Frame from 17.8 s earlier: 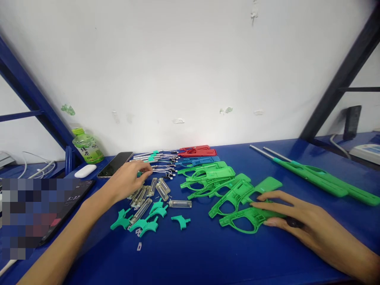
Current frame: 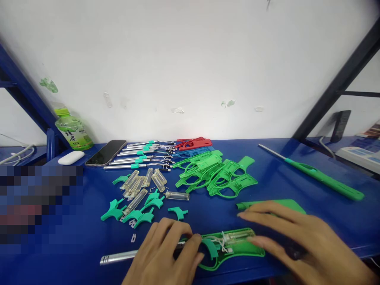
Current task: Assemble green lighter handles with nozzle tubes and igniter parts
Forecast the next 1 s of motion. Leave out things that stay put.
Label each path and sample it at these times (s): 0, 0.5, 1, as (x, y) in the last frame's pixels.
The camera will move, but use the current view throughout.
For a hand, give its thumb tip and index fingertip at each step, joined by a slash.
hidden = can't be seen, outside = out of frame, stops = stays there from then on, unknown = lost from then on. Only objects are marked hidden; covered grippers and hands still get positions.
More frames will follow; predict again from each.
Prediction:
black-handled screwdriver: (294, 252) (270, 255) (271, 257)
right hand: (254, 231)/(239, 216) (237, 239)/(222, 233) (239, 240)/(223, 235)

